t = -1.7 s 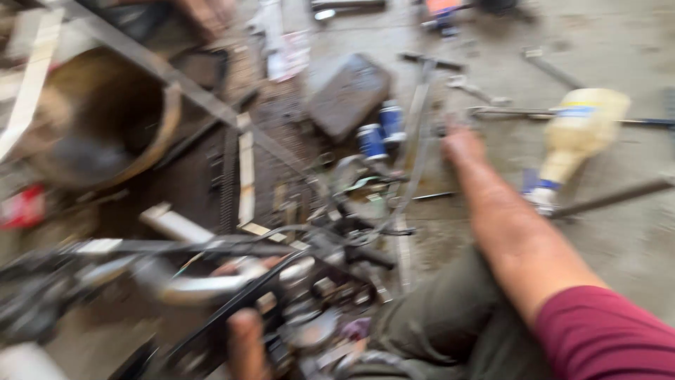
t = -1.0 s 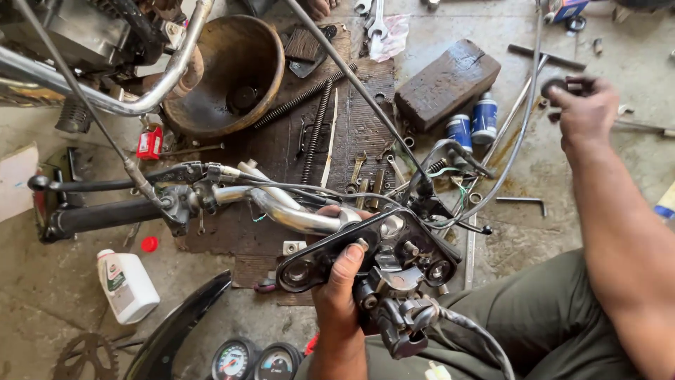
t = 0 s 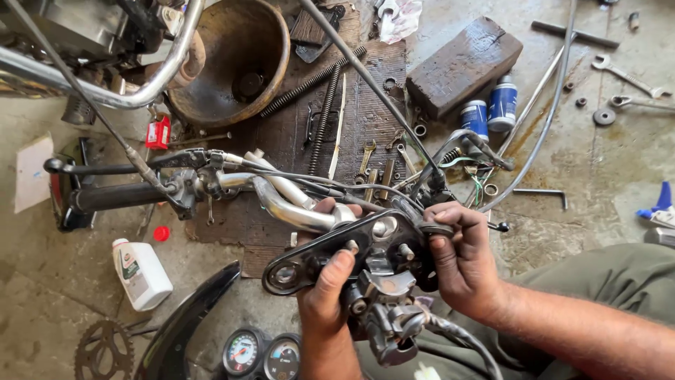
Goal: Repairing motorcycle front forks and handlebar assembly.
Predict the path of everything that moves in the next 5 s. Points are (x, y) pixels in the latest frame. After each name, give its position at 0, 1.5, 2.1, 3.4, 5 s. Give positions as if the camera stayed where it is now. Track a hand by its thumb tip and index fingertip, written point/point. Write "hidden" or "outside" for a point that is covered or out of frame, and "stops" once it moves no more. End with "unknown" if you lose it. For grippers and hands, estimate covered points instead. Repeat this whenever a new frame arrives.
handlebar assembly with black top clamp: (371, 237) (369, 242) (360, 243) (358, 246) hidden
large round metal washer: (437, 229) (434, 236) (423, 246) (389, 270) hidden
left hand: (343, 255)/(330, 200) (312, 250)/(332, 214) (310, 255)/(321, 213) (302, 256)/(319, 215) unknown
right hand: (434, 238)/(443, 219) (431, 249)/(439, 226) (444, 250)/(438, 220) (412, 280)/(393, 253) (647, 69)/(650, 66)

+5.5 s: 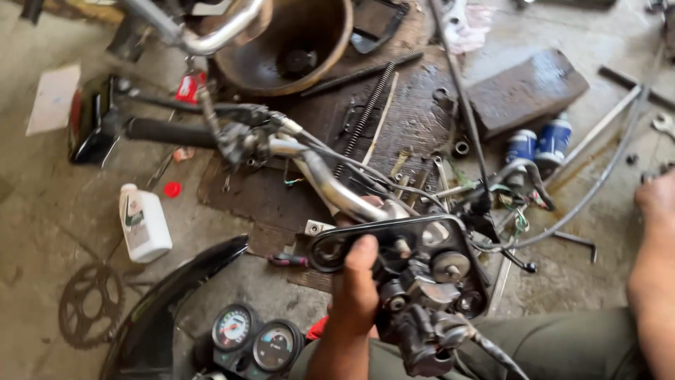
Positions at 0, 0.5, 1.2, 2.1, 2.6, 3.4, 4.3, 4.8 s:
handlebar assembly with black top clamp: (422, 241) (424, 249) (419, 235) (414, 234) (413, 227) (417, 228) (426, 227) (387, 247)
large round metal washer: (450, 267) (448, 281) hidden hidden hidden hidden (453, 259) (416, 279)
large round metal washer: outside (664, 195) (321, 327) (317, 311) (354, 286) (386, 269) (401, 241) (359, 259)
left hand: (366, 240)/(378, 204) (390, 254)/(386, 239) (382, 234)/(402, 230) (380, 235)/(401, 231) (377, 234)/(400, 224) (380, 230)/(402, 211) (366, 228)/(386, 214) unknown
right hand: (641, 179)/(668, 168) outside (442, 256)/(432, 234) (444, 263)/(399, 247) (423, 261)/(388, 241) (420, 275)/(384, 247) outside (671, 164)/outside

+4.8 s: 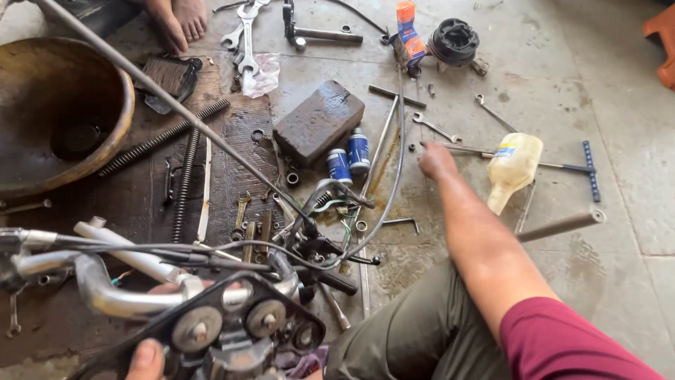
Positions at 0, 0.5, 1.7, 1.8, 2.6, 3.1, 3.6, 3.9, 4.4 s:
handlebar assembly with black top clamp: (243, 315) (237, 332) (254, 311) (254, 311) (251, 314) (248, 316) (247, 318) stops
large round metal washer: (283, 332) (280, 347) (286, 326) (285, 326) (286, 327) (283, 330) stops
large round metal washer: (217, 341) (207, 362) (234, 328) (232, 328) (229, 333) (226, 335) (223, 338) stops
small metal nut: (411, 148) (413, 142) (284, 344) (285, 339) (293, 334) (290, 338) stops
right hand: (421, 157)/(423, 143) (411, 148)/(410, 139) (312, 344)/(290, 328) (311, 344)/(288, 328) (313, 344)/(289, 331) (309, 342)/(284, 331) (309, 344)/(285, 327) (305, 351)/(286, 325) (309, 353)/(281, 331)

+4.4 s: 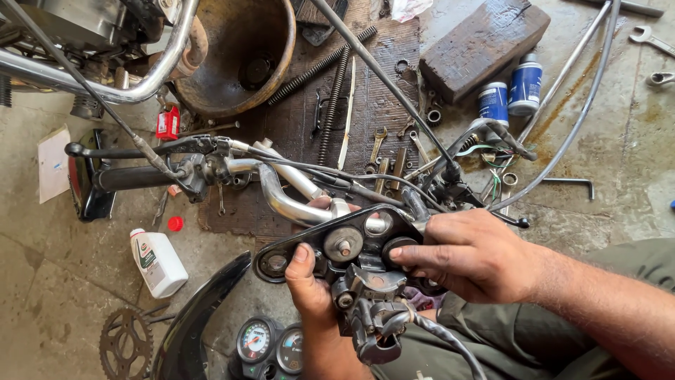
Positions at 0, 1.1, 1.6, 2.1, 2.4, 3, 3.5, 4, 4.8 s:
handlebar assembly with black top clamp: (365, 232) (368, 233) (370, 232) (371, 230) (371, 231) (369, 227) (371, 229) (370, 229) (386, 218)
large round metal washer: (398, 252) (404, 254) (404, 254) (404, 251) (407, 253) (400, 247) (401, 248) (400, 248) (418, 238)
large round metal washer: (343, 244) (346, 245) (348, 245) (350, 242) (350, 243) (346, 240) (350, 241) (349, 241) (366, 228)
small metal nut: (405, 263) (411, 260) (413, 260) (413, 258) (412, 257) (409, 255) (411, 256) (409, 257) (423, 244)
left hand: (301, 248)/(324, 202) (306, 248)/(327, 204) (310, 246)/(330, 203) (311, 244)/(331, 201) (312, 244)/(331, 201) (310, 242)/(329, 200) (312, 243)/(333, 202) (314, 243)/(334, 202) (329, 230)/(346, 194)
right hand: (423, 278)/(397, 251) (433, 281)/(421, 253) (442, 292)/(410, 251) (443, 291)/(414, 249) (448, 279)/(417, 248) (422, 266)/(406, 245) (420, 270)/(406, 246) (419, 272)/(403, 246) (503, 145)/(504, 132)

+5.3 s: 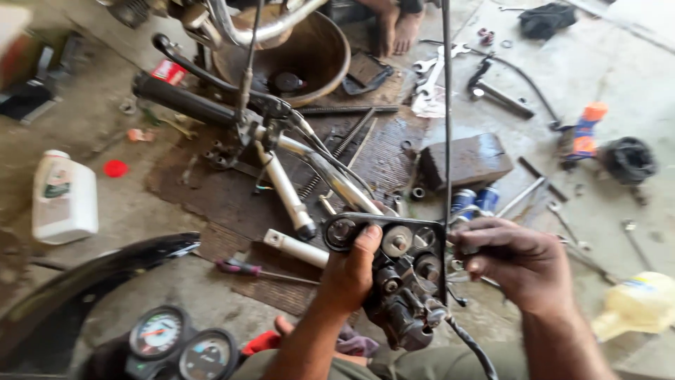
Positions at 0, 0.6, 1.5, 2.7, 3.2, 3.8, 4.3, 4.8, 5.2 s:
handlebar assembly with black top clamp: (413, 234) (402, 224) stops
small metal nut: (454, 239) (407, 243) (411, 250) (407, 250) stops
left hand: (373, 234)/(383, 218) (377, 226)/(390, 221) (377, 227)/(388, 231) (374, 227)/(388, 221) stops
right hand: (475, 256)/(471, 235) (419, 255)/(407, 238) (408, 256)/(411, 231) (403, 254)/(406, 233) (406, 253)/(393, 235) (406, 257)/(402, 231) (407, 260)/(404, 235) (410, 261)/(405, 244) (418, 265)/(408, 236)

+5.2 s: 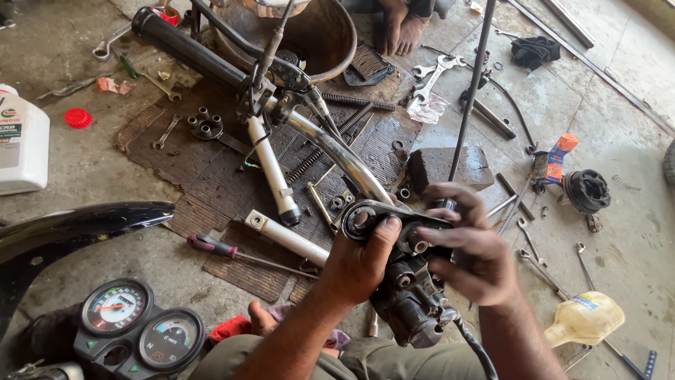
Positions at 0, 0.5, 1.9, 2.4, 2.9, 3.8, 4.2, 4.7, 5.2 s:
handlebar assembly with black top clamp: (418, 222) (417, 223) (378, 218) hidden hidden (424, 225) (430, 231) (428, 233) (429, 242)
large round metal washer: hidden hidden hidden hidden hidden (435, 257) (435, 265) (434, 275) (437, 278)
small metal nut: hidden hidden hidden hidden hidden (439, 263) (438, 271) (437, 282) (440, 284)
steel combination wrench: hidden hidden (587, 252) (587, 252) (552, 250) (563, 182) (497, 243) (473, 261) (522, 263)
left hand: (391, 222)/(400, 217) (389, 224)/(397, 214) (352, 201)/(365, 192) unknown
right hand: (429, 265)/(428, 234) (450, 269)/(433, 242) (427, 230)/(422, 219) (569, 214)/(572, 211) (536, 249)/(545, 247) (559, 209)/(550, 204) (541, 189)/(529, 180) (507, 247)/(497, 243) (578, 238)/(564, 233)

